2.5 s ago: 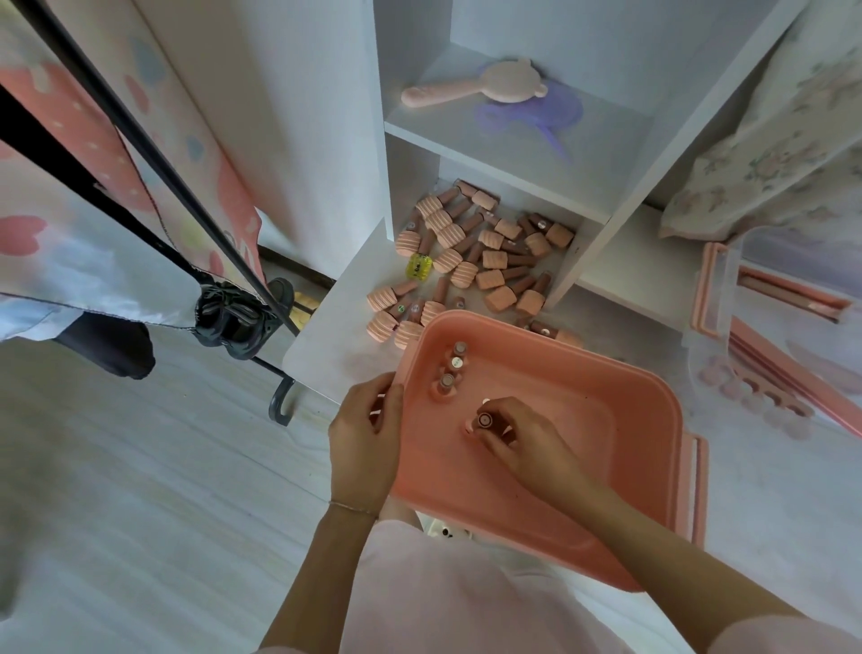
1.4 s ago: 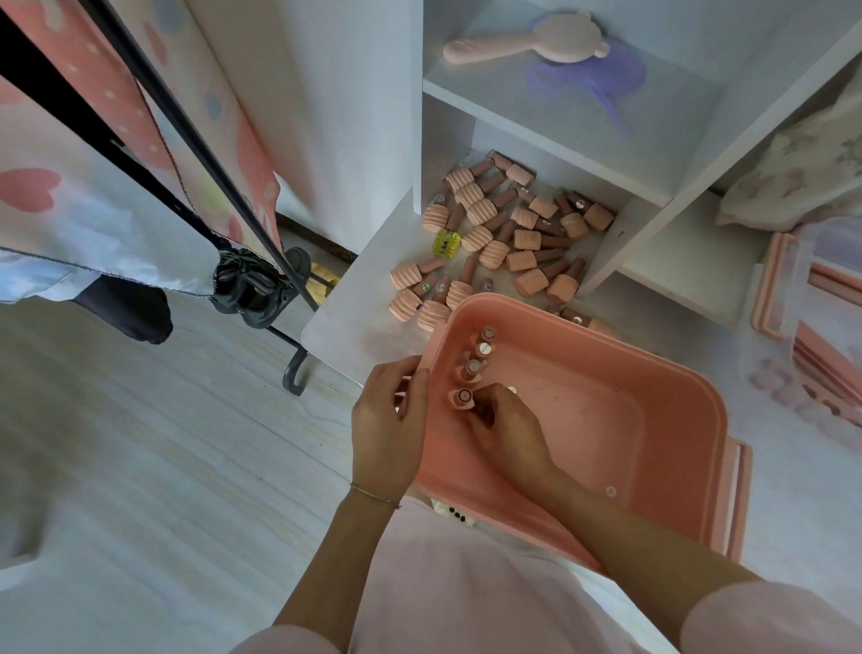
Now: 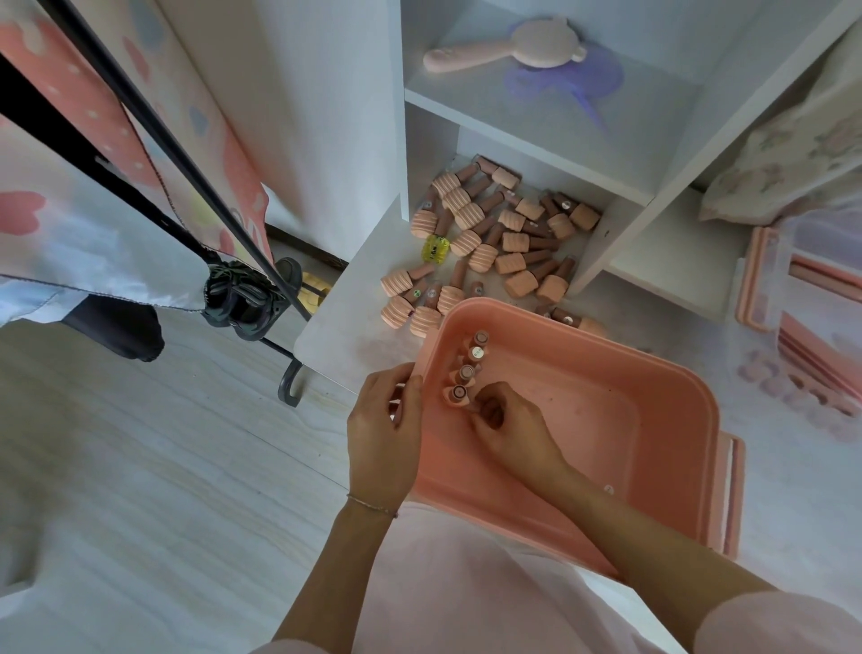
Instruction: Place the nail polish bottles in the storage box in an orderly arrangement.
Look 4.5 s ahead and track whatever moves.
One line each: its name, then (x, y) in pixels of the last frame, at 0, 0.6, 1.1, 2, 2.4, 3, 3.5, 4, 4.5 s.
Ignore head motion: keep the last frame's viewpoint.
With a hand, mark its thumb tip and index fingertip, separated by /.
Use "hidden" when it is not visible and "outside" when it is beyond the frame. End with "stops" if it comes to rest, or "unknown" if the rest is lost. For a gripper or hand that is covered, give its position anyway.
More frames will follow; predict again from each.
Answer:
pink nail polish bottle with dark-labeled cap: (477, 290) (477, 290) (471, 311) (538, 273) (525, 417) (486, 431) (469, 423) (453, 417) (450, 411)
ribbed pink nail polish bottle: (403, 281) (403, 281) (408, 279) (379, 276) (405, 336) (399, 354) stops
left hand: (412, 377)/(420, 364) (389, 292)/(395, 285) (406, 270)/(399, 253) (398, 275)/(390, 254) (426, 333)/(419, 309) (421, 348)/(403, 328) stops
right hand: (467, 412)/(475, 404) (486, 260)/(477, 254) (463, 291)/(479, 288) (542, 247)/(532, 234) (515, 421)/(515, 371) (482, 442)/(478, 420) (475, 428)/(475, 418) (460, 423)/(466, 414) (457, 421)/(469, 421)

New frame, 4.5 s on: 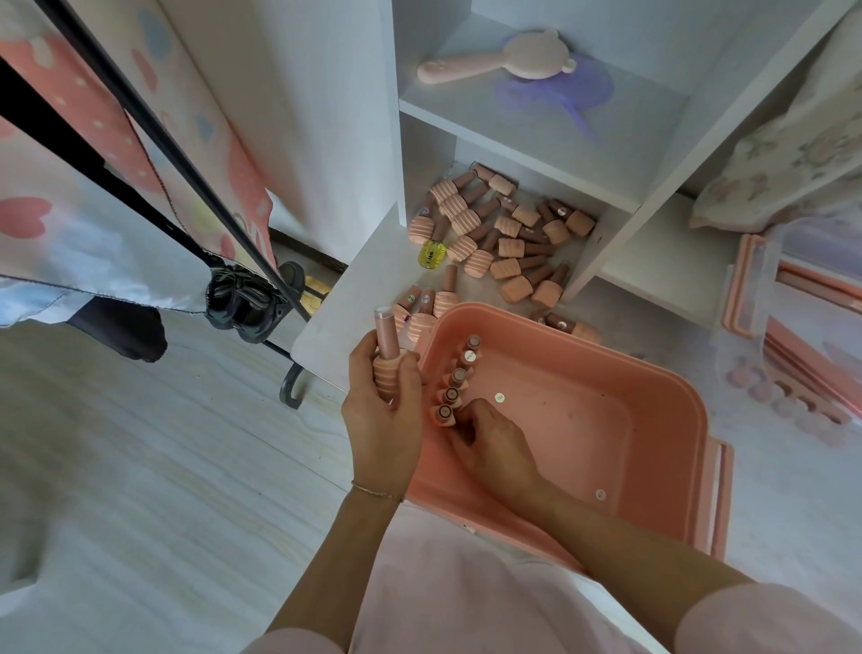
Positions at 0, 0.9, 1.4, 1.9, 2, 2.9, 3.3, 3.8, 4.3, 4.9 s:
ribbed pink nail polish bottle: (388, 357) (418, 362) (466, 401) (491, 447) (489, 446) (451, 445) (437, 436) stops
left hand: (408, 354)/(391, 330) (442, 367)/(425, 345) (475, 420)/(460, 359) (404, 386)/(407, 356) stops
right hand: (450, 424)/(461, 424) (478, 405)/(476, 406) (489, 392)/(490, 377) (485, 450)/(494, 440) (482, 451)/(486, 433) (456, 448)/(460, 437) (445, 439)/(456, 433) (445, 440)/(460, 438) (441, 445)/(462, 444) (442, 447)/(462, 452)

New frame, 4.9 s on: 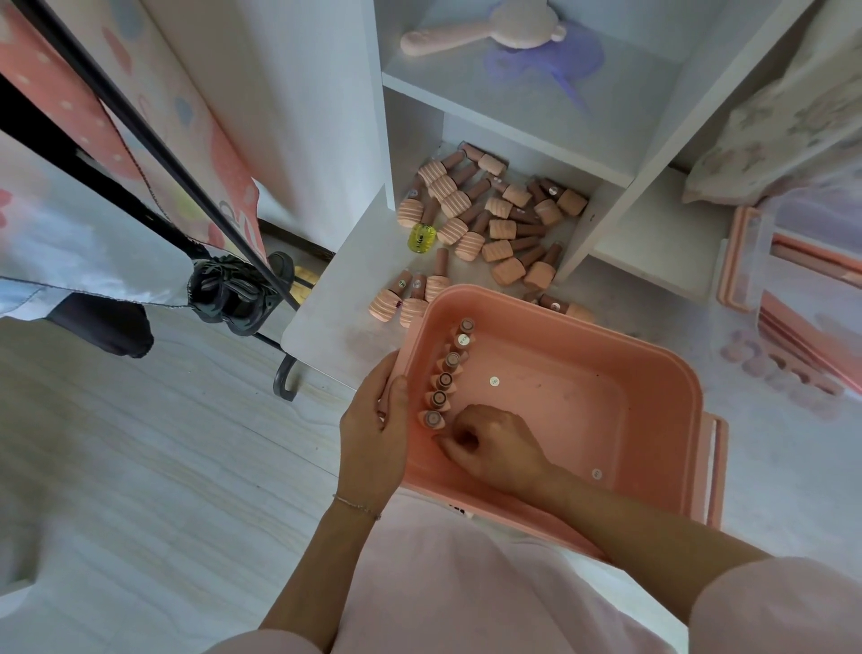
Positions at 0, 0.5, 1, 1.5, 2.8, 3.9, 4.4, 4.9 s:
square pink nail polish bottle: (504, 249) (504, 249) (499, 247) (489, 253) (532, 373) (494, 350) stops
ribbed pink nail polish bottle: (389, 301) (389, 301) (393, 293) (386, 295) (402, 307) stops
left hand: (399, 375)/(404, 346) (390, 358)/(406, 346) (399, 281)/(380, 272) (389, 289)/(387, 281) (412, 294)/(408, 284) (412, 295)/(410, 283) (417, 294)/(412, 281) (420, 301)/(423, 281)
right hand: (437, 433)/(457, 437) (507, 306)/(494, 313) (498, 248)/(496, 232) (486, 253)/(489, 239) (531, 369)/(530, 363) (492, 364)/(495, 353) (488, 360)/(490, 347) (493, 369)/(504, 344)

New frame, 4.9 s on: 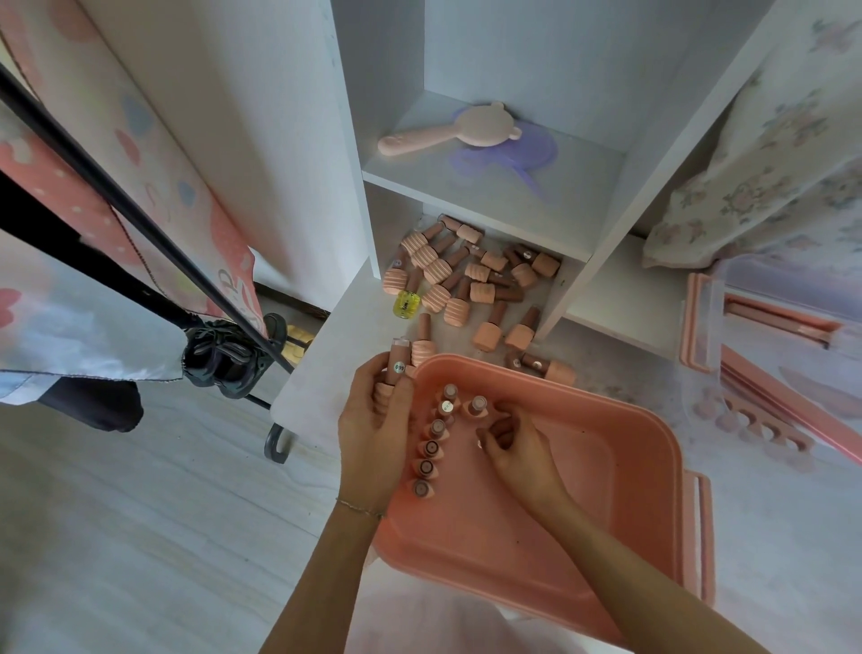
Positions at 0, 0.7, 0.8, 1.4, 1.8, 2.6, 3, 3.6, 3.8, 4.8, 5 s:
ribbed pink nail polish bottle: (392, 379) (491, 432) (499, 442) (494, 447) (483, 438) (472, 424) stops
square pink nail polish bottle: (489, 330) (489, 330) (489, 330) (489, 330) (489, 330) (489, 330) (489, 330) (489, 330) (489, 330) (486, 328) (479, 309)
ribbed pink nail polish bottle: (403, 362) (403, 362) (403, 362) (403, 362) (403, 362) (403, 362) (403, 362) (403, 362) (403, 362) (385, 366) (375, 355)
left hand: (403, 374)/(404, 355) (458, 431)/(461, 384) (428, 405)/(433, 377) (402, 393)/(406, 372) (402, 394)/(406, 372) (403, 397)/(405, 371) (402, 398)/(404, 372) (394, 392)/(402, 373) (385, 373)/(395, 360) (388, 367)/(388, 346) (382, 354)/(375, 334)
right hand: (480, 431)/(490, 405) (503, 425)/(502, 425) (504, 438)/(504, 437) (503, 461)/(498, 434) (481, 450)/(488, 441) (468, 437)/(477, 431) (466, 437)/(475, 430) (500, 425)/(494, 418) (506, 364)/(498, 362) (478, 335)/(483, 335) (470, 312)/(474, 314)

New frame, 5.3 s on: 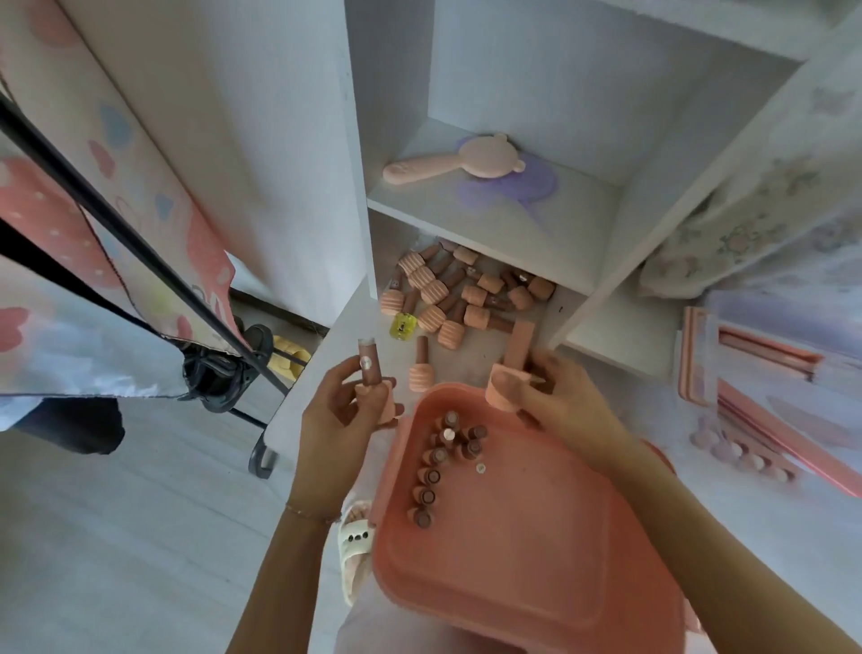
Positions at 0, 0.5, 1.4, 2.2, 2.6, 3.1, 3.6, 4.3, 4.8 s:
square pink nail polish bottle: (510, 373) (492, 480) (472, 475) stops
ribbed pink nail polish bottle: (376, 386) (380, 436) (387, 439) (390, 443) (393, 443) (391, 444) (391, 442) (466, 496) (514, 511)
left hand: (379, 385)/(374, 358) (392, 425)/(374, 399) (401, 432)/(384, 401) (402, 433)/(396, 409) (407, 435)/(394, 408) (405, 435)/(396, 414) (405, 433)/(391, 409) (466, 505)/(468, 461) (401, 446)/(392, 415)
right hand: (491, 370)/(495, 375) (485, 494)/(481, 477) (470, 482)/(478, 477) (464, 478)/(477, 476) (495, 473)/(502, 468) (485, 453)/(470, 432) (486, 453)/(472, 433) (481, 473)/(473, 461) (504, 507)/(499, 496)

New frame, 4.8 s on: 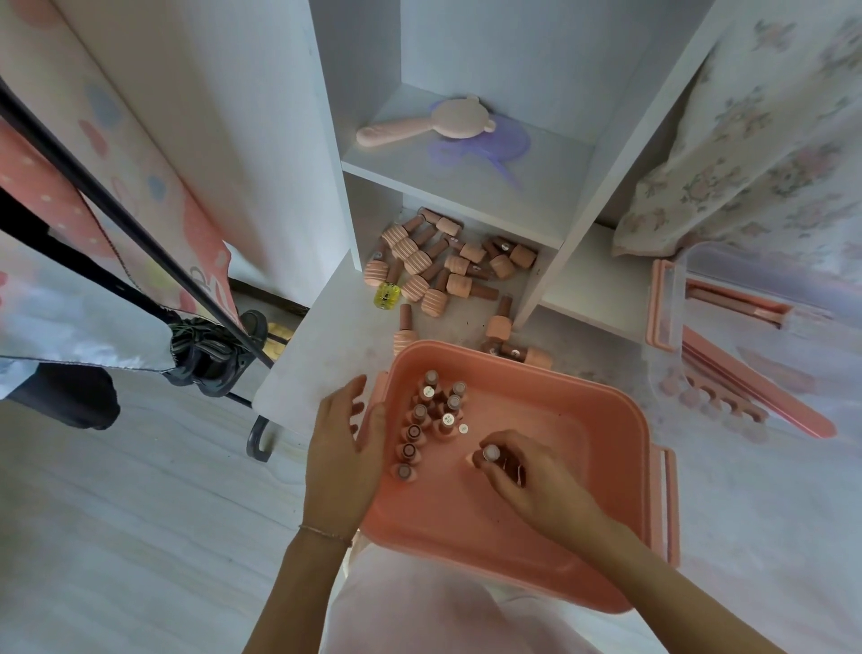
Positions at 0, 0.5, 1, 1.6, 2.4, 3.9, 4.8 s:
ribbed pink nail polish bottle: (488, 456) (483, 458) (446, 454) (442, 446) (438, 457) stops
ribbed pink nail polish bottle: (404, 333) (404, 333) (404, 333) (404, 333) (404, 333) (406, 331) (354, 390)
square pink nail polish bottle: (529, 357) (529, 357) (529, 357) (529, 357) (529, 357) (520, 360) (508, 479)
left hand: (379, 400)/(371, 372) (378, 405)/(387, 394) (377, 406)/(386, 391) (379, 406)/(387, 392) (379, 405)/(389, 393) (411, 336)/(398, 328) (369, 389)/(367, 371)
right hand: (482, 458)/(478, 449) (485, 463)/(487, 443) (451, 461)/(456, 451) (445, 453)/(454, 441) (492, 422)/(486, 416) (504, 354)/(514, 352) (490, 494)/(497, 488)

